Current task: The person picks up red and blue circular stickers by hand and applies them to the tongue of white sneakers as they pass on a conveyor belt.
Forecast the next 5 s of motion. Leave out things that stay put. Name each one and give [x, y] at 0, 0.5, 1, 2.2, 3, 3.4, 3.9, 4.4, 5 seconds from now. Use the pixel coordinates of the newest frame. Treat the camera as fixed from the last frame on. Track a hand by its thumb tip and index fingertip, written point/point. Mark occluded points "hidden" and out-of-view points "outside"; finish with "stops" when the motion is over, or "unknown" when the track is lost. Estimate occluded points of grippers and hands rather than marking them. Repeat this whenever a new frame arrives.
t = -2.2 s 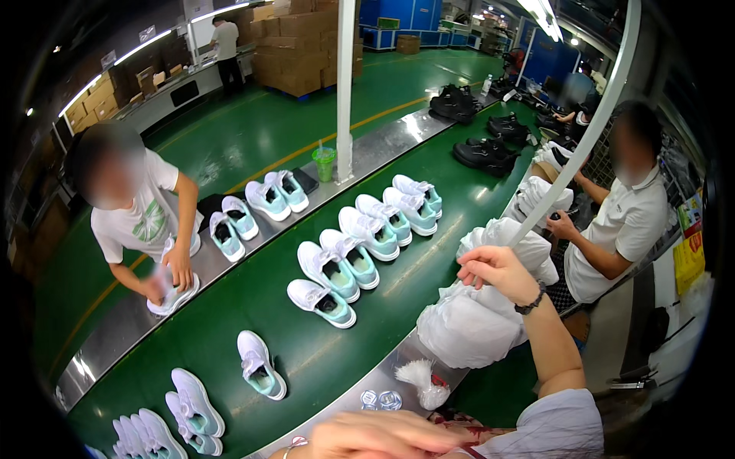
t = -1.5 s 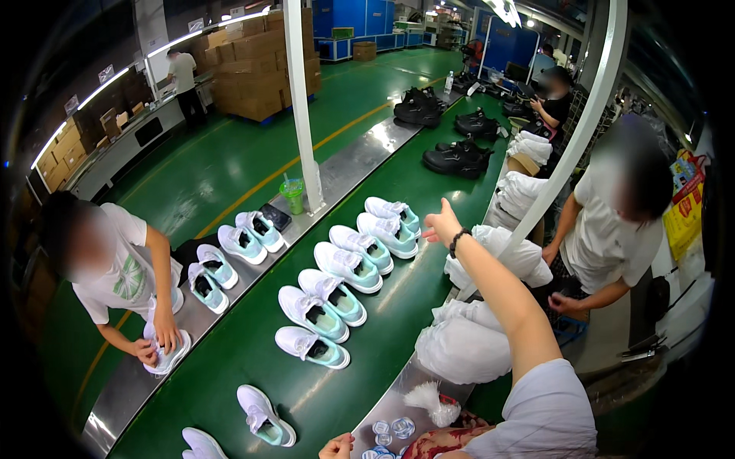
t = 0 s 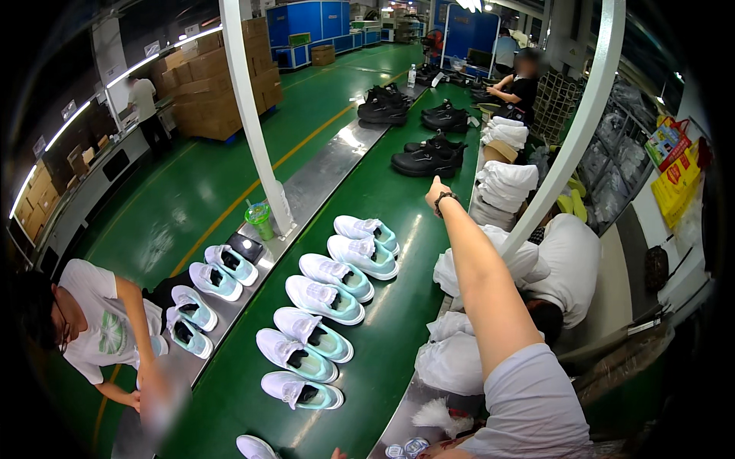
white paper shoe insert: hidden hidden hidden [538, 295] [562, 181] [527, 131] stops
white paper shoe insert: [451, 366] [451, 366] [451, 366] [451, 366] [451, 366] [451, 366] [451, 366] [451, 366] [526, 186]
left hand: outside/[337, 448] outside/[338, 449] outside [478, 344]/[446, 357] [461, 362]/[429, 370] [442, 376]/[416, 381] [449, 359]/[428, 366] [436, 352]/[418, 354] [448, 334]/[437, 330]
right hand: [431, 198]/[436, 184] [433, 198]/[439, 178] [374, 273]/[359, 260] [528, 317]/[526, 295] [561, 211]/[558, 205] [524, 296]/[534, 276] [514, 298]/[514, 285] [529, 337]/[526, 302] [573, 208]/[572, 193]

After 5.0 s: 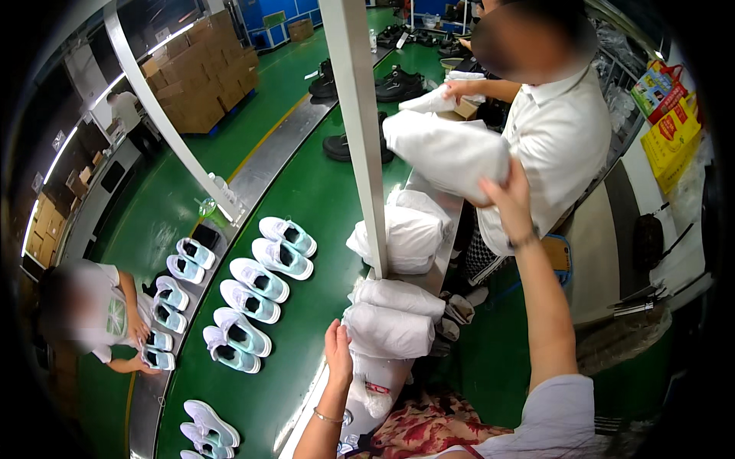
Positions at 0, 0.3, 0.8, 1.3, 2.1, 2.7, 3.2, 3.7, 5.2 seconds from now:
white paper shoe insert: [447, 155] [446, 147] [432, 165] [411, 169] [414, 181] [416, 183] [405, 186] [395, 181] [352, 153]
left hand: [338, 329]/[337, 321] [354, 358]/[346, 353] [351, 373]/[347, 370] [345, 377]/[342, 375] [352, 382]/[347, 379] [351, 385]/[343, 380] [354, 390]/[349, 387] [351, 388]/[345, 384] [337, 400]/[332, 398]
right hand: [485, 188]/[492, 165] [463, 164]/[474, 147] [448, 174]/[456, 158] [434, 179]/[439, 160] [442, 190]/[445, 171] [446, 190]/[450, 171] [438, 194]/[444, 174] [433, 190]/[439, 171] [397, 135]/[390, 152]

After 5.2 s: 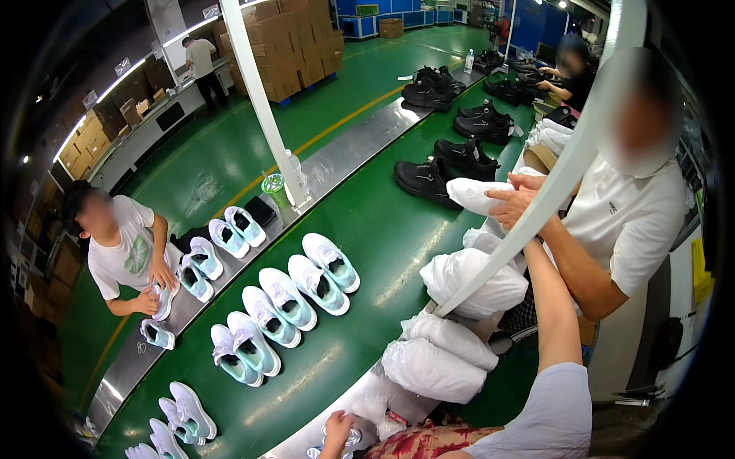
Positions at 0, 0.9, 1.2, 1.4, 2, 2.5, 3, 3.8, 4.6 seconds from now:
white paper shoe insert: [480, 196] [464, 187] [464, 187] [464, 187] [464, 187] hidden hidden hidden hidden
stack of white paper shoe inserts: [439, 358] [439, 358] [439, 358] [439, 358] [439, 358] [439, 358] [439, 358] [438, 359] [464, 355]
left hand: [349, 418]/[343, 414] [334, 409]/[328, 406] [336, 409]/[331, 406] [336, 415]/[330, 411] [338, 421]/[332, 418] [334, 418]/[327, 414] [334, 418]/[328, 415] [400, 371]/[384, 364] [441, 369]/[424, 362]
right hand: [506, 182]/[493, 196] [506, 236]/[505, 232] [510, 239]/[508, 243] [513, 248]/[512, 251] [515, 262]/[527, 264] [501, 250]/[509, 250] [495, 240]/[505, 244] [474, 401]/[491, 356] [500, 343]/[497, 328]

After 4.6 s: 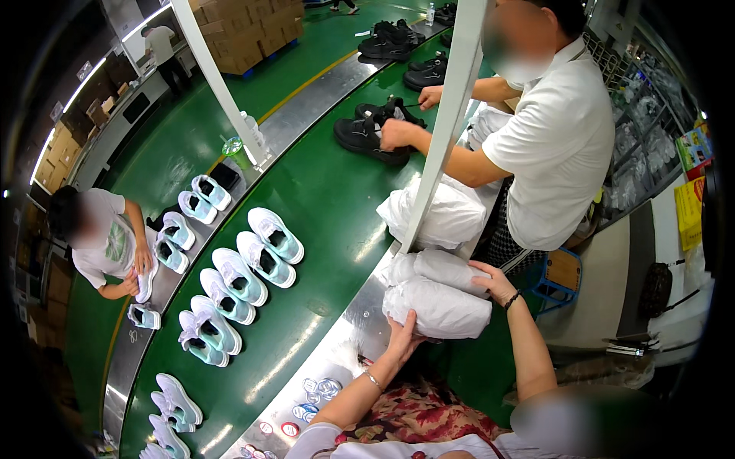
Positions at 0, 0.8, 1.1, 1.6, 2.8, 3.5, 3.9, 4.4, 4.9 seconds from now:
white and mint sneaker: [202, 340] [202, 340] [202, 340] [202, 340] [195, 345] [226, 292] [231, 303] [222, 307] [232, 310]
white and mint sneaker: [217, 325] [217, 325] [217, 325] [217, 325] [213, 331] [251, 276] [248, 280] [265, 264] [257, 279]
white and mint sneaker: [227, 296] [227, 296] [227, 296] [227, 296] [217, 303] [274, 241] [261, 245] stops
white and mint sneaker: [240, 277] [240, 277] [240, 277] [240, 277] [228, 285] [285, 218] [274, 224] stops
white and mint sneaker: [266, 259] [266, 259] [266, 259] [266, 259] [266, 259] [308, 204] [303, 210] stops
white and mint sneaker: [277, 235] [277, 235] [277, 235] [277, 235] [277, 235] [313, 184] [316, 189] stops
left hand: [413, 311]/[397, 308] [410, 319]/[388, 313] [386, 326]/[366, 321] [319, 373]/[313, 368] [241, 359]/[229, 353] [271, 312]/[257, 303] [271, 336]/[255, 322] [239, 321]/[221, 312] [245, 332]/[241, 332]
right hand: [474, 280]/[469, 265] [498, 265]/[489, 263] [502, 283]/[502, 273] [376, 334]/[370, 318] [243, 325]/[233, 318] [306, 257]/[294, 248] [273, 309]/[264, 300] [290, 287]/[279, 280] [256, 305]/[258, 305]

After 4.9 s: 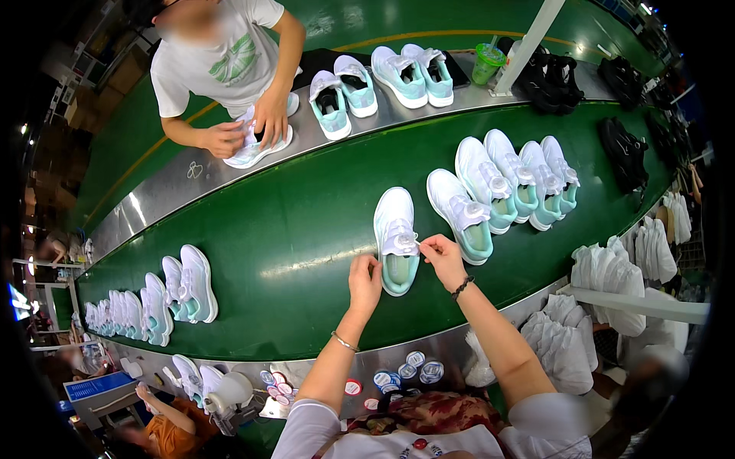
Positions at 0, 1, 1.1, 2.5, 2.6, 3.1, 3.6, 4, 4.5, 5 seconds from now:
white and mint sneaker: [396, 240] [370, 261] [367, 291] stops
round blue and white tag: [415, 359] [415, 359] [415, 359] [424, 360] [419, 358] [424, 358] [440, 373] [452, 377] stops
left hand: [378, 265]/[374, 263] [348, 286]/[342, 283] [352, 308]/[347, 304] [441, 363]/[445, 356] [417, 357]/[419, 351] [423, 360]/[419, 352] [444, 373]/[447, 366] [453, 375]/[457, 370] stops
right hand: [421, 247]/[422, 247] [487, 317]/[486, 317] [499, 328]/[499, 327] [493, 356]/[492, 355] [457, 370]/[464, 364] [432, 360]/[438, 352] [441, 370]/[441, 369] [456, 372]/[453, 372] [628, 323]/[641, 309] [635, 312]/[643, 304]

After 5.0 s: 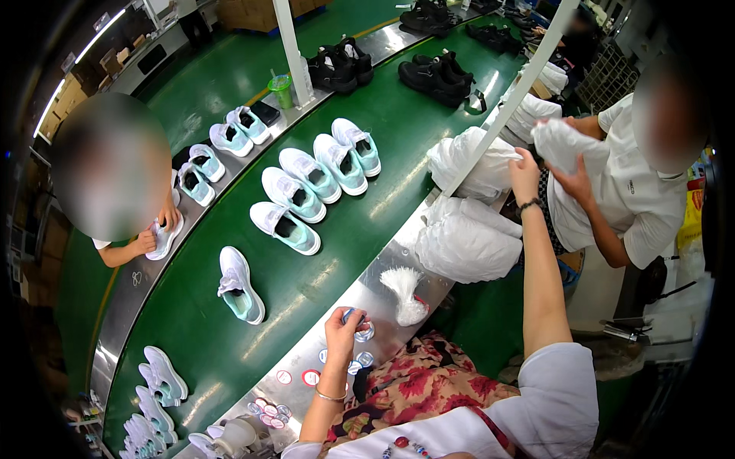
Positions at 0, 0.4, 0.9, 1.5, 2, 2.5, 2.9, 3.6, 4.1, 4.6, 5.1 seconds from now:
round blue and white tag: [350, 316] [362, 302] [358, 290] [351, 302] [352, 301] [357, 305] [354, 315] hidden hidden hidden hidden
left hand: [358, 311]/[359, 313] [369, 297]/[371, 297] [360, 288]/[364, 283] [358, 298]/[356, 296] [355, 295]/[352, 293] [360, 306]/[359, 300] [354, 313]/[355, 314] [373, 226]/[369, 225] [387, 152]/[379, 156] [349, 222]/[346, 235] [307, 268]/[315, 272]
right hand: [513, 161]/[517, 150] [492, 233]/[494, 228] [365, 289]/[369, 284] [364, 295]/[364, 296] [369, 296]/[374, 299] [366, 300]/[368, 301] [363, 319]/[363, 313] [363, 219]/[349, 199] [395, 161]/[393, 161] [419, 98]/[419, 100] [362, 54]/[365, 58]

